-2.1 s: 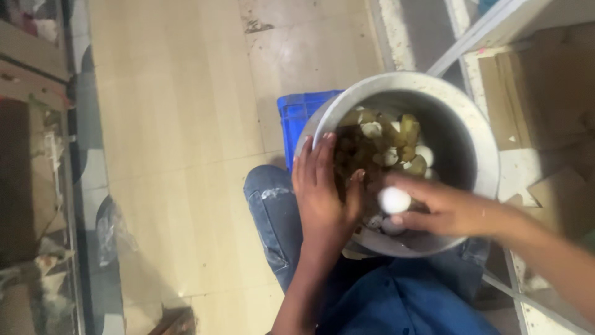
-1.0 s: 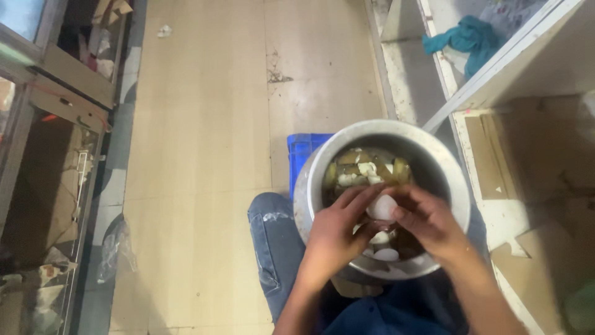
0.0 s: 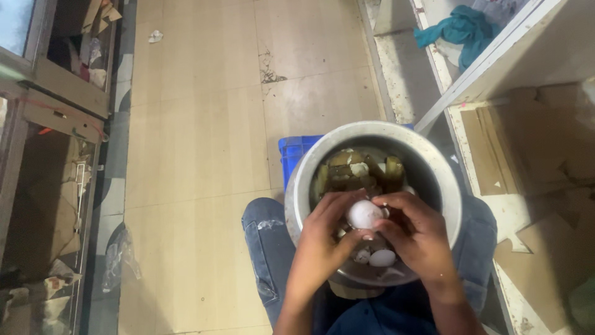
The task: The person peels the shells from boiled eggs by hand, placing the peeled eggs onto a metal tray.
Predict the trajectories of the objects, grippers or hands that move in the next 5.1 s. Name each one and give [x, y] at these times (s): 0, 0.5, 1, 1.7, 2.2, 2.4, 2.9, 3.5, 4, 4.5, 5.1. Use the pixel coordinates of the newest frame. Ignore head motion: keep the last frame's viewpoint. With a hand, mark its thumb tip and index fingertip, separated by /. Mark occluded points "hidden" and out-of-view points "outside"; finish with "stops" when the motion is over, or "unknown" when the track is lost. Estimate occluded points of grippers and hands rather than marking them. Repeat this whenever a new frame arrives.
white boiled egg: [364, 215] [367, 222] [366, 220] [360, 221] [364, 221] [365, 219] [365, 217] [363, 217] [365, 220] [367, 220] [374, 225]
left hand: [371, 232]/[361, 189] [368, 237]/[366, 193] [361, 235]/[362, 187] [355, 230]/[359, 195] [357, 228]/[364, 199] [360, 227]/[366, 199] [358, 225]/[362, 196] [354, 224]/[361, 196] [355, 219]/[365, 200] [354, 220]/[364, 201] [364, 227]/[374, 202]
right hand: [378, 221]/[378, 204] [386, 215]/[389, 213] [379, 219]/[378, 209] [382, 234]/[379, 220] [386, 238]/[382, 226] [385, 235]/[386, 228] [371, 241]/[382, 224] [378, 241]/[388, 233] [376, 241]/[387, 228] [371, 243]/[382, 232] [377, 251]/[389, 235]

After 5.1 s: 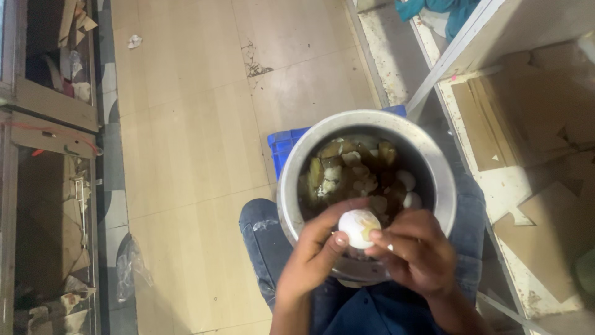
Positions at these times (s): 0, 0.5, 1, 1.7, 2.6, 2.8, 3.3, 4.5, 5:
white boiled egg: [359, 229] [368, 225] [361, 221] [365, 220] [362, 210] [364, 213] [356, 205] [363, 217] [363, 210]
left hand: [348, 233]/[358, 203] [374, 243]/[357, 202] [378, 246]/[349, 208] [375, 241]/[350, 206] [360, 223]/[355, 183] [362, 224]/[360, 185] [363, 220]/[345, 188] [371, 236]/[366, 189] [362, 224]/[358, 190]
right hand: [365, 255]/[375, 239] [375, 243]/[381, 229] [374, 239]/[387, 227] [383, 232]/[384, 234] [381, 209]/[383, 195] [394, 204]/[390, 200] [380, 206]/[376, 190] [385, 203]/[384, 201] [384, 206]/[378, 196]

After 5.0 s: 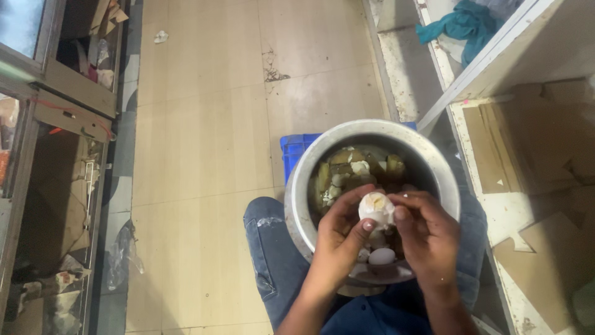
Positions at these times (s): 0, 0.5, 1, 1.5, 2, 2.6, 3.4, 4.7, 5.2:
white boiled egg: [376, 209] [376, 208] [374, 208] [370, 205] [367, 209] [369, 208] [363, 209] [365, 199] [372, 207]
left hand: [374, 222]/[372, 191] [372, 216]/[372, 186] [383, 222]/[370, 184] [373, 217]/[367, 184] [381, 231]/[371, 182] [370, 220]/[355, 178] [372, 218]/[372, 186] [359, 205]/[359, 180] [365, 210]/[369, 178]
right hand: [397, 208]/[391, 199] [398, 206]/[397, 202] [395, 202]/[396, 196] [382, 207]/[385, 195] [388, 209]/[387, 202] [397, 207]/[389, 198] [402, 205]/[395, 203] [384, 209]/[392, 208] [393, 206]/[392, 197]

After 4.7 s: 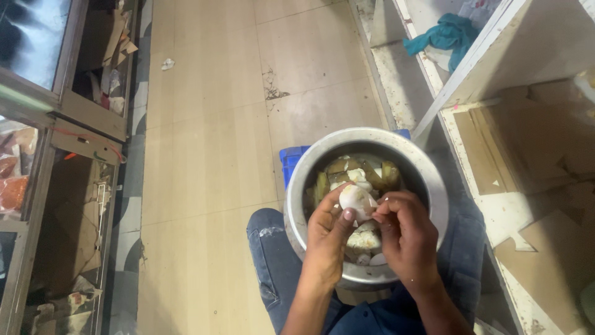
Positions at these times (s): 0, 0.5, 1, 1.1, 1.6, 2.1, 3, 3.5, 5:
white boiled egg: [357, 202] [365, 210] [349, 204] [352, 204] [356, 207] [355, 213] [354, 202] [346, 206] [369, 209]
left hand: [352, 208]/[352, 185] [356, 212]/[360, 182] [350, 209]/[346, 183] [351, 210]/[348, 187] [342, 209]/[350, 186] [359, 217]/[358, 185] [350, 209]/[352, 183] [353, 217]/[335, 184] [357, 219]/[355, 216]
right hand: [376, 211]/[384, 209] [384, 208]/[383, 199] [362, 220]/[373, 194] [362, 216]/[371, 198] [376, 202]/[376, 195] [376, 208]/[372, 203] [398, 203]/[397, 196] [353, 226]/[357, 192] [376, 218]/[367, 193]

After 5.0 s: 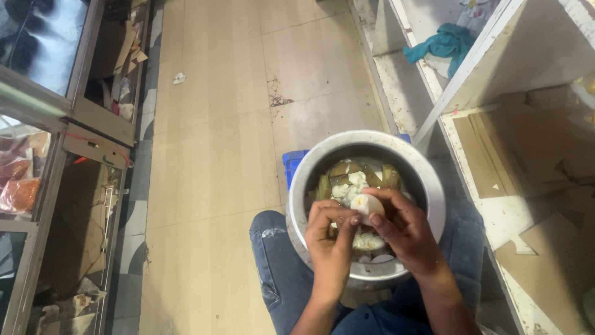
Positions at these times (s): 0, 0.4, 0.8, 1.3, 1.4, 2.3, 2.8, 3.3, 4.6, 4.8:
white boiled egg: [367, 208] [378, 207] [445, 187] outside outside hidden hidden hidden hidden hidden
left hand: [356, 219]/[354, 216] [341, 211]/[342, 196] [348, 209]/[343, 185] [356, 206]/[346, 178] [353, 206]/[345, 178] [291, 201]/[316, 168] [261, 182]/[277, 140] [220, 181]/[219, 145] [312, 172]/[303, 148] [316, 168]/[305, 144]
right hand: [374, 217]/[365, 194] [399, 201]/[371, 187] [476, 183]/[434, 168] outside outside [354, 197]/[355, 159] [312, 176]/[302, 145] [332, 144]/[325, 126] [333, 224]/[320, 220] [336, 223]/[322, 217]

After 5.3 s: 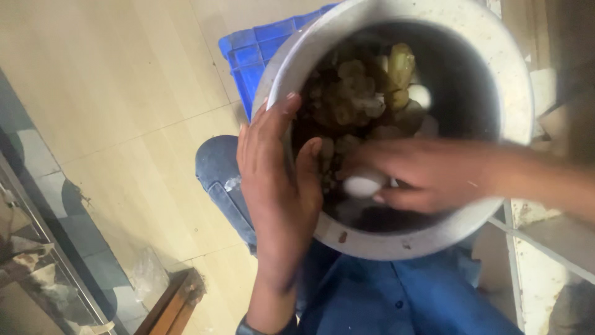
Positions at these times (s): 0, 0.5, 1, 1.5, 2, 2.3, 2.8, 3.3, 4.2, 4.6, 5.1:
white boiled egg: [363, 183] [380, 186] [376, 238] [417, 226] [403, 236] [395, 234] [401, 245] [397, 255] [396, 245] [387, 215] [361, 182]
left hand: [313, 141]/[292, 100] [289, 146]/[266, 116] [348, 193]/[343, 157] [412, 259]/[403, 211] [416, 267]/[393, 219] [413, 261]/[383, 212] [416, 285]/[406, 230] [407, 280]/[390, 226] [416, 271]/[386, 222] [398, 238]/[399, 217] [394, 200]/[356, 172]
right hand: [364, 208]/[336, 169] [387, 235]/[355, 215] [385, 240]/[364, 190] [428, 237]/[402, 192] [413, 235]/[421, 206] [417, 223]/[428, 218] [412, 240]/[429, 207] [414, 228]/[434, 220] [405, 254]/[422, 230] [409, 208]/[418, 201] [385, 186]/[391, 174]

